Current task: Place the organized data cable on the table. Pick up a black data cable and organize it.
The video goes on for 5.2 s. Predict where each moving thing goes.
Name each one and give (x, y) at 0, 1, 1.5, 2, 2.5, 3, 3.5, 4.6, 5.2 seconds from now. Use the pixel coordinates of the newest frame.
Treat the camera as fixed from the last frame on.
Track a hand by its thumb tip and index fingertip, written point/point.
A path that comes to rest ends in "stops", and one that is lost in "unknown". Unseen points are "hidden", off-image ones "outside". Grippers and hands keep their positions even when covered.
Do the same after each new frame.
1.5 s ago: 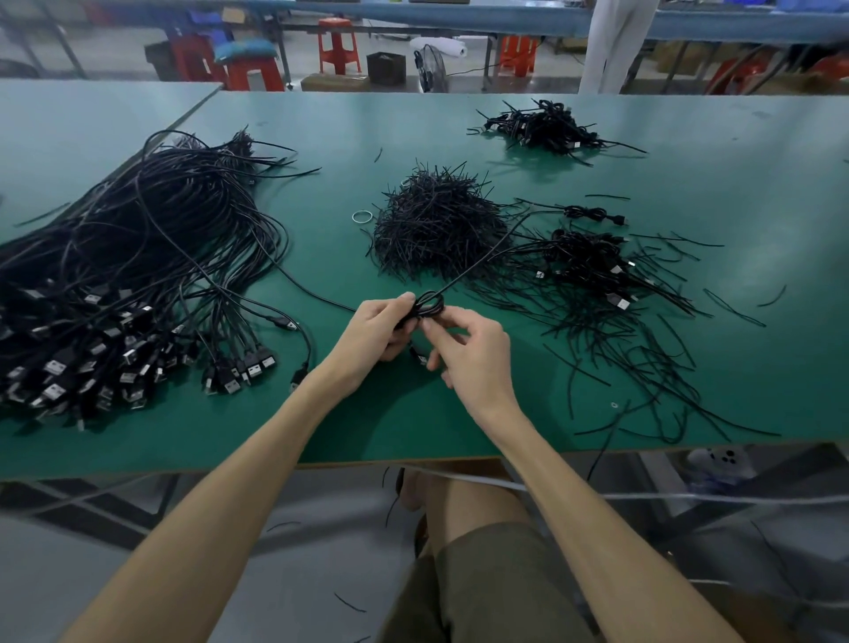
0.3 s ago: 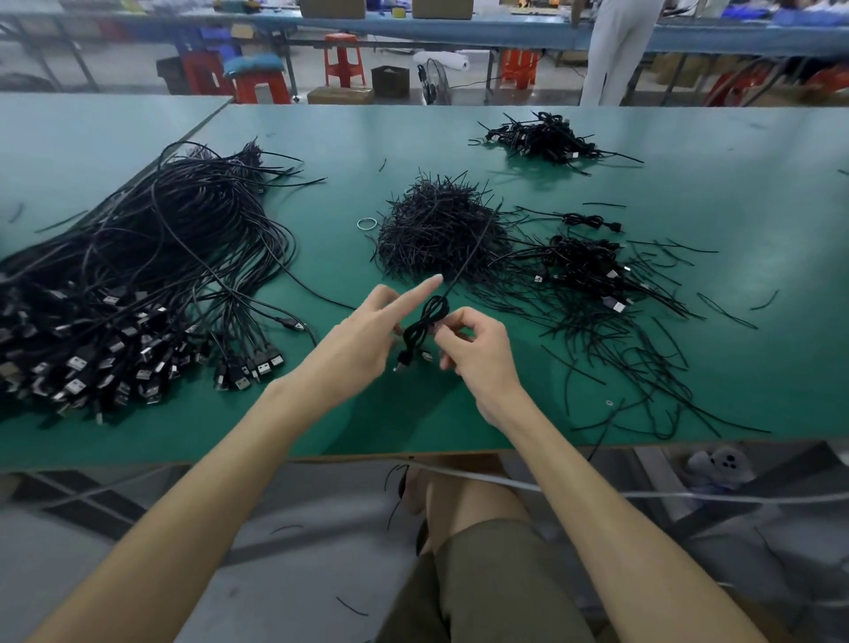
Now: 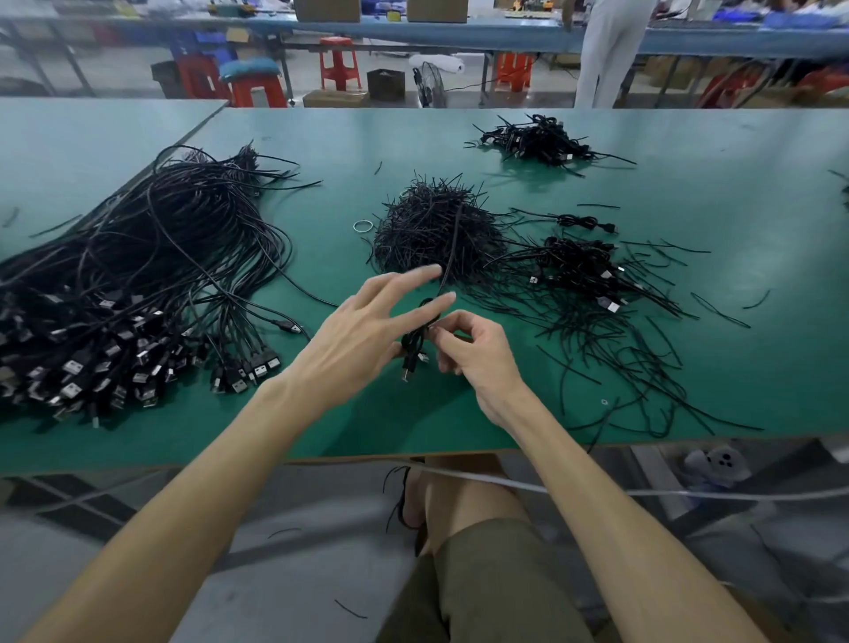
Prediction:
black USB data cable: (418, 331) (445, 322) (434, 318) (422, 345) (437, 310) (508, 268) (561, 242) hidden hidden
black USB data cable: (313, 297) (313, 297) (313, 297) (313, 297) (313, 297) (313, 297) (322, 310) (310, 296) (344, 285)
left hand: (393, 345)/(446, 293) (427, 313)/(451, 303) (443, 318)/(427, 317) (424, 311)/(401, 329) (423, 308)/(440, 290) (411, 341)/(424, 318) (418, 337)/(411, 343) (358, 288)/(368, 326) (393, 251)/(402, 297)
right hand: (430, 327)/(435, 339) (438, 329)/(443, 333) (432, 334)/(439, 342) (425, 348)/(436, 354) (432, 319)/(427, 336) (526, 268)/(522, 278) (583, 266)/(583, 263) (597, 281)/(566, 314) (418, 359)/(410, 329)

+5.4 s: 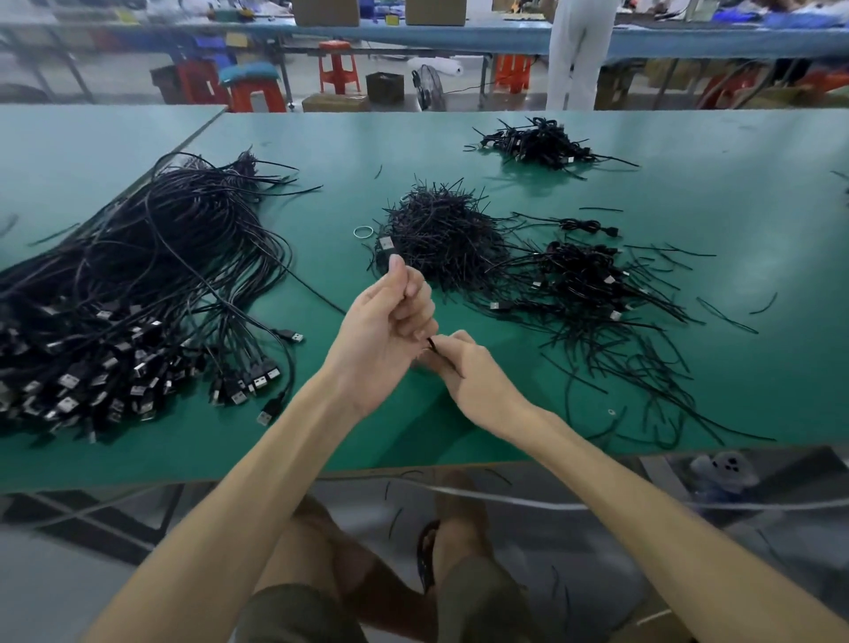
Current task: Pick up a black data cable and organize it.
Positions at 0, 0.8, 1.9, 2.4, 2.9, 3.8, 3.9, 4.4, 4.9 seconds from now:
black USB data cable: (430, 343) (418, 343) (409, 380) (398, 346) (382, 334) (384, 320) (386, 339) (374, 327) (385, 333)
left hand: (402, 258)/(411, 298) (420, 367)/(434, 361) (408, 329)/(409, 375) (402, 328)/(434, 334) (343, 289)/(348, 286) (399, 323)/(418, 334) (387, 311)/(414, 305) (354, 290)/(375, 280) (378, 307)/(393, 305)
right hand: (422, 358)/(414, 372) (437, 334)/(434, 365) (423, 370)/(468, 376) (408, 299)/(431, 350) (403, 360)/(419, 400) (402, 306)/(411, 348) (396, 310)/(399, 350) (399, 342)/(399, 378) (400, 353)/(395, 333)

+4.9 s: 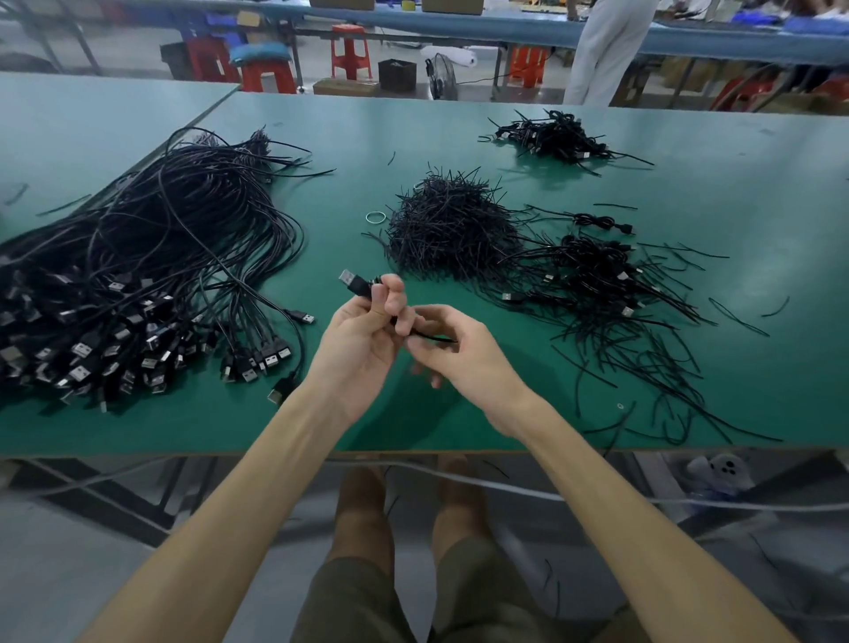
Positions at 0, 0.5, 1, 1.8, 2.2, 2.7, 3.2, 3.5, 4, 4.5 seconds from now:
black USB data cable: (395, 318) (417, 302) (424, 315) (424, 303) (380, 263) (382, 266) (417, 283) (426, 287) (421, 304) (422, 310)
black twist tie: hidden hidden hidden hidden hidden hidden (429, 301) (428, 304) (409, 316) (410, 314)
left hand: (389, 291)/(405, 290) (427, 313)/(446, 323) (425, 328)/(432, 323) (412, 305)/(399, 330) (373, 271)/(376, 294) (376, 270)/(379, 296) (408, 285)/(393, 314) (417, 286)/(402, 316) (409, 294)/(398, 325) (412, 277)/(397, 331)
right hand: (409, 339)/(404, 318) (427, 342)/(412, 305) (426, 346)/(420, 329) (435, 312)/(419, 281) (467, 268)/(486, 270) (489, 268)/(498, 274) (427, 299)/(429, 313) (424, 304)/(426, 312) (405, 325)/(412, 277) (400, 322)/(410, 303)

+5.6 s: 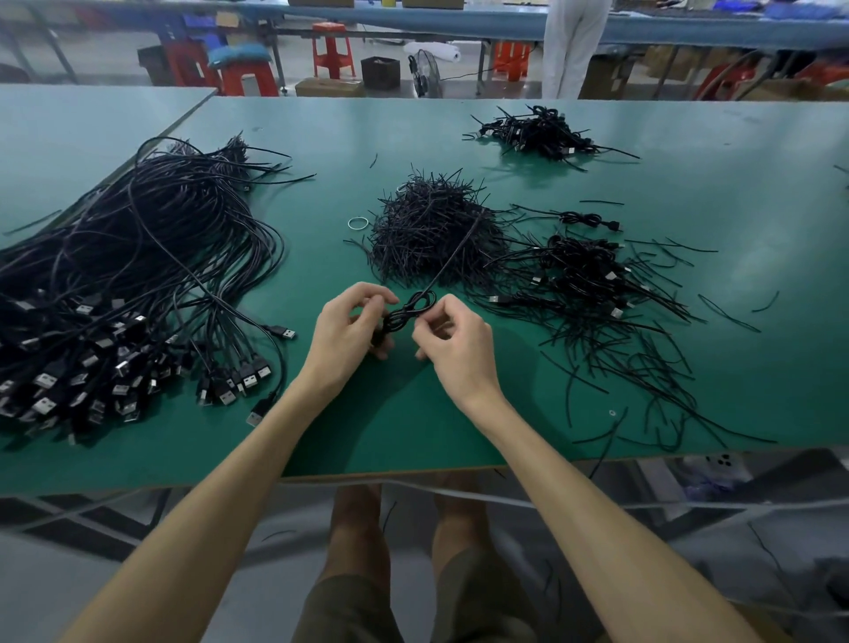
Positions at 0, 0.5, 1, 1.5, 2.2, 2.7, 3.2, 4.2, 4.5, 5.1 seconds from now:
black USB data cable: (402, 313) (402, 330) (398, 338) (412, 318) (399, 335) (410, 323) (423, 341) (416, 306) (443, 294) hidden
black USB data cable: (249, 321) (249, 321) (249, 321) (249, 321) (249, 321) (249, 321) (249, 321) (249, 321) (249, 321) (229, 312)
left hand: (375, 300)/(391, 307) (377, 323)/(402, 269) (390, 350)/(407, 309) (390, 317)/(389, 324) (388, 336)/(416, 321) (403, 318)/(385, 334) (399, 311)/(403, 313) (413, 291)/(394, 322) (390, 297)/(393, 321) (281, 333)/(290, 321)
right hand: (420, 324)/(426, 333) (408, 327)/(416, 335) (405, 335)/(409, 340) (402, 340)/(406, 339) (406, 340)/(413, 343) (406, 344)/(412, 345) (417, 340)/(418, 344) (417, 333)/(420, 338) (443, 309)/(444, 310) (569, 288)/(561, 283)

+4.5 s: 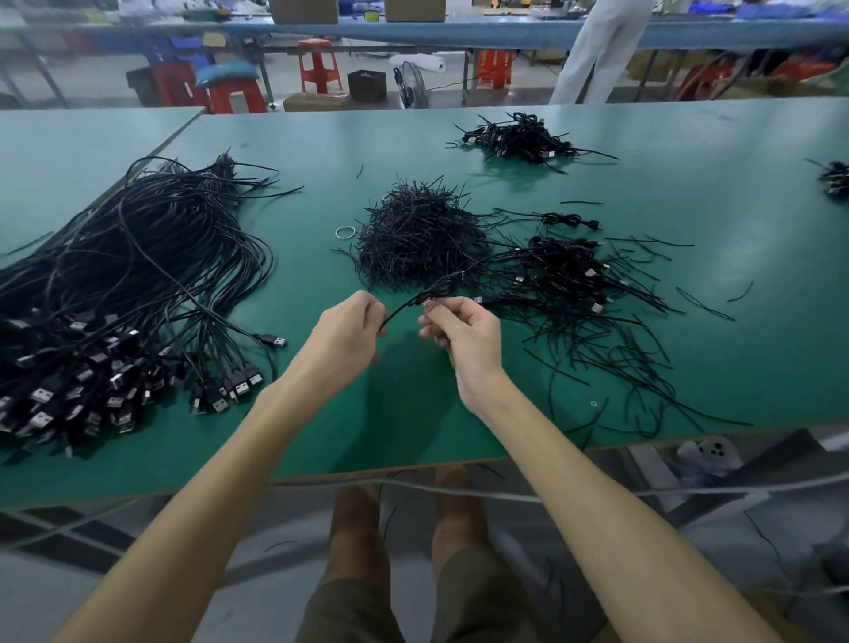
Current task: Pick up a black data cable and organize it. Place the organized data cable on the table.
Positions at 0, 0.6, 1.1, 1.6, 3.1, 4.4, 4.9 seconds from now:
black USB data cable: (240, 329) (219, 321) (277, 340) (309, 364) (417, 366) (374, 350) (389, 376)
left hand: (376, 300)/(380, 322) (273, 339)/(281, 327) (266, 341)/(276, 334) (446, 301)/(462, 301) (391, 280)/(411, 325) (355, 295)/(405, 292) (406, 382)/(396, 414)
right hand: (428, 309)/(428, 310) (549, 284)/(542, 280) (531, 298)/(527, 285) (412, 374)/(406, 350) (421, 361)/(432, 384) (387, 364)/(395, 381) (418, 351)/(438, 354)

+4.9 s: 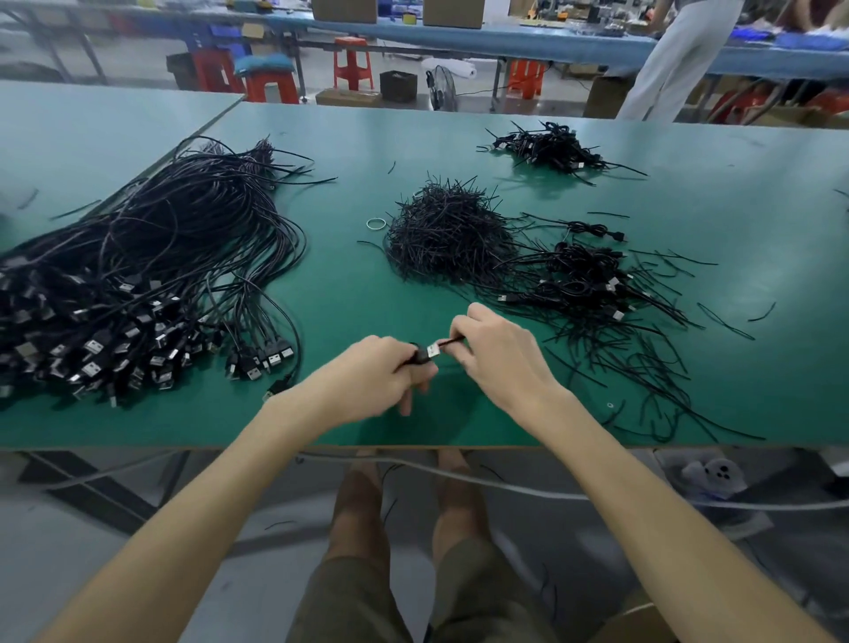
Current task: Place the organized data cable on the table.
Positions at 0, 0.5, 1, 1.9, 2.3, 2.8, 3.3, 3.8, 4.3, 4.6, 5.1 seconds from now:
black USB data cable: (419, 354) (404, 330) (414, 343) (408, 361) (411, 333) (394, 334) (411, 346) (416, 330) (421, 336) (414, 344) (402, 348)
left hand: (429, 365)/(417, 394) (421, 342)/(411, 359) (412, 319)/(440, 318) (418, 381)/(398, 396) (425, 339)/(435, 354) (380, 295)/(401, 301) (416, 314)/(424, 337) (415, 339)/(431, 349) (420, 342)/(426, 358) (417, 349)/(404, 350) (412, 348)/(394, 340)
right hand: (442, 338)/(460, 343) (425, 318)/(423, 322) (439, 304)/(427, 322) (453, 327)/(446, 344) (431, 330)/(426, 343) (420, 345)/(425, 369) (403, 367)/(408, 329) (406, 361)/(409, 332) (414, 361)/(409, 343) (420, 366)/(406, 348) (429, 361)/(412, 359)

